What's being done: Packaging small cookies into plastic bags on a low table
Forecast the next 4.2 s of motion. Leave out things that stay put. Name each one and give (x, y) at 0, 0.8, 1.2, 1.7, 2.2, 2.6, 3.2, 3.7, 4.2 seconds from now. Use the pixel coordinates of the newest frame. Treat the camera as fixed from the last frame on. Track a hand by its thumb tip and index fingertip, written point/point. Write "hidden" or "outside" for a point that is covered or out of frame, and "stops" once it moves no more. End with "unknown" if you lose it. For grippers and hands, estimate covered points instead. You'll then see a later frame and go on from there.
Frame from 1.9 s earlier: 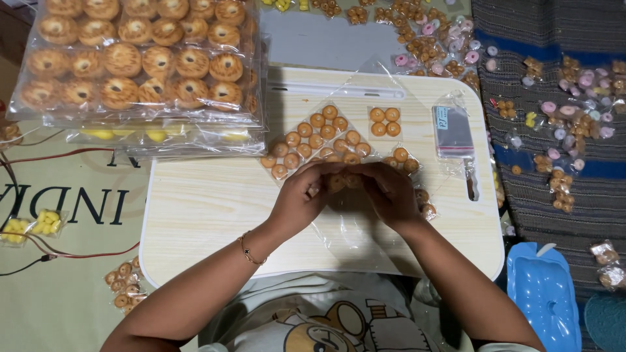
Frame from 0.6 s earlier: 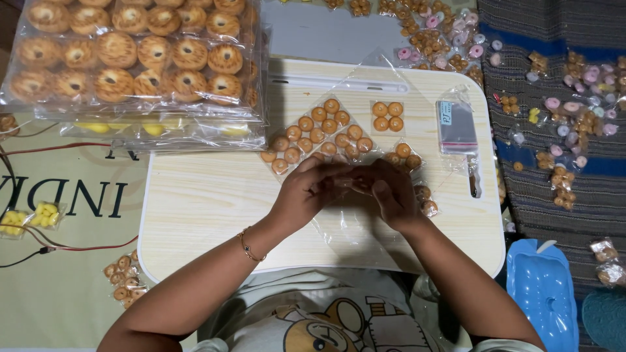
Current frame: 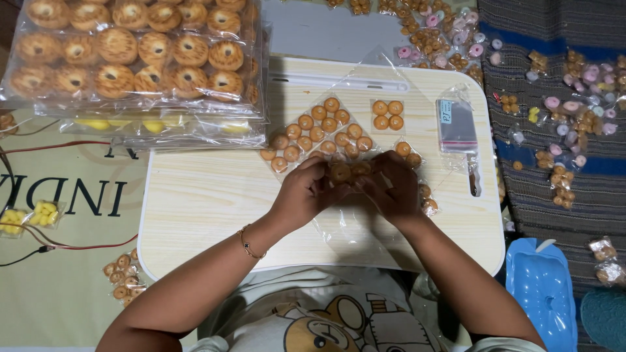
right hand: (359, 180)/(367, 174) (374, 169)/(365, 146) (354, 179)/(369, 184) (354, 187)/(372, 186) (355, 183)/(368, 183) (355, 177)/(363, 180) (358, 179)/(363, 179) (359, 178)/(360, 179) (356, 181)/(359, 175)

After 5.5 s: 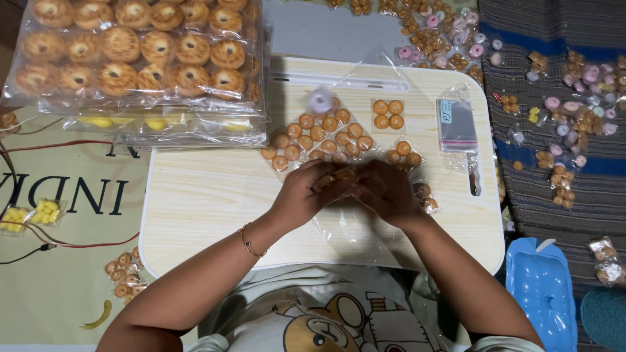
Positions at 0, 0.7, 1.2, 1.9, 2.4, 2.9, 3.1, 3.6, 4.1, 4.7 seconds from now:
right hand: (354, 186)/(354, 181) (357, 179)/(358, 176) stops

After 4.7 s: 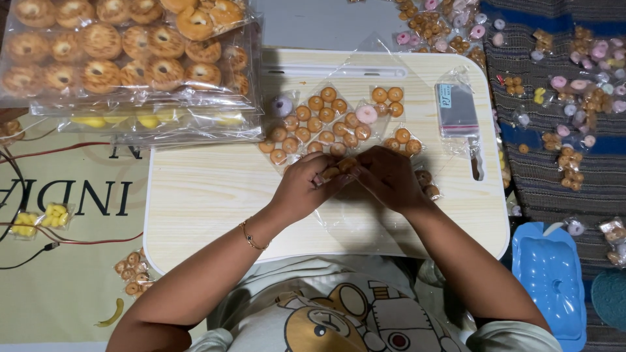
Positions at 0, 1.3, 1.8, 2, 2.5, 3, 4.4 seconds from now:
small clear packet of four brown cookies: (337, 169) (338, 171) (340, 174) (339, 175) (339, 179) (343, 177) (377, 138)
wrapped purple ring candy: (281, 106) (281, 106) (281, 106) (281, 106) (280, 112) (459, 84) hidden
wrapped pink ring candy: (366, 113) (366, 113) (356, 116) (352, 117) (405, 101) (471, 81) hidden
left hand: (349, 177)/(336, 174) (346, 180)/(335, 175) (346, 182)/(342, 176) (347, 180)/(338, 176) (345, 187)/(337, 180) (347, 185)/(338, 179) (369, 223)/(361, 190)
right hand: (354, 168)/(354, 166) (358, 161)/(352, 160) (350, 133)/(351, 113) (354, 118)/(349, 112) (277, 129)/(278, 106) (477, 84)/(466, 74) (394, 126)/(388, 110)

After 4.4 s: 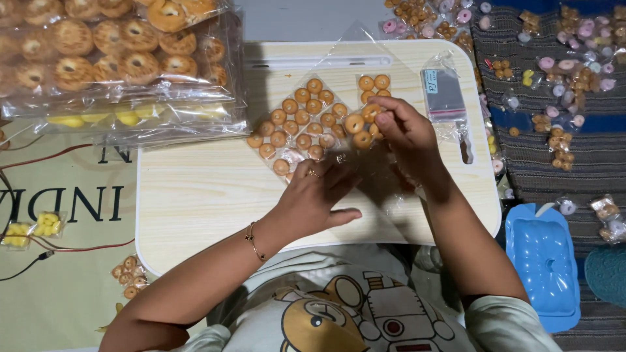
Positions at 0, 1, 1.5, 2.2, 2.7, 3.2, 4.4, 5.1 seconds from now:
small clear packet of four brown cookies: (364, 126) (369, 198) (352, 167) (348, 158) (355, 150) (353, 150) (356, 149) (360, 150)
left hand: (360, 212)/(351, 180) (334, 168)/(338, 133) (340, 165)/(340, 134) (338, 151)/(350, 127) (337, 154)/(351, 127) (337, 158)/(351, 128) (344, 161)/(357, 140) (344, 170)/(351, 146)
right hand: (380, 114)/(373, 98) (370, 232)/(368, 203) (348, 206)/(339, 174) (340, 185)/(335, 179) (350, 179)/(344, 155) (347, 183)/(341, 157) (352, 184)/(351, 153) (423, 191)/(429, 183)

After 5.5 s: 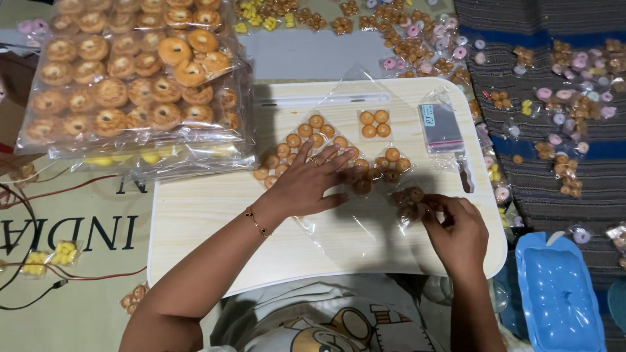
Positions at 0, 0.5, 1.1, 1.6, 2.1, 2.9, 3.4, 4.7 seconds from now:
small clear packet of four brown cookies: (409, 202) (411, 204) (412, 204) (416, 204) (365, 133) (343, 159) (343, 161) (343, 169)
left hand: (347, 199)/(350, 180) (347, 203)/(348, 182) (349, 206)/(355, 176) (349, 205)/(357, 172) (342, 189)/(340, 184) (346, 184)/(338, 169) (341, 166)/(344, 161) (331, 162)/(339, 152)
right hand: (422, 210)/(431, 203) (426, 209)/(432, 209) (424, 207)/(431, 208) (439, 203)/(439, 205) (374, 146)/(383, 117) (355, 168)/(357, 159) (360, 163)/(357, 158) (351, 173)/(350, 161)

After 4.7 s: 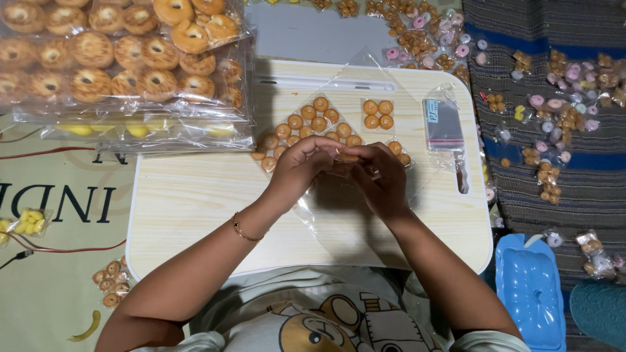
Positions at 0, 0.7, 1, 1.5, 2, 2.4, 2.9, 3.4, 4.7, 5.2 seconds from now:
left hand: (331, 152)/(340, 141) (345, 168)/(340, 130) (341, 170)/(337, 132) (335, 165)/(331, 141) (344, 165)/(336, 148) (346, 172)/(340, 143) (346, 165)/(343, 146) (341, 160)/(339, 140) (337, 156)/(340, 144) (328, 149)/(331, 142)

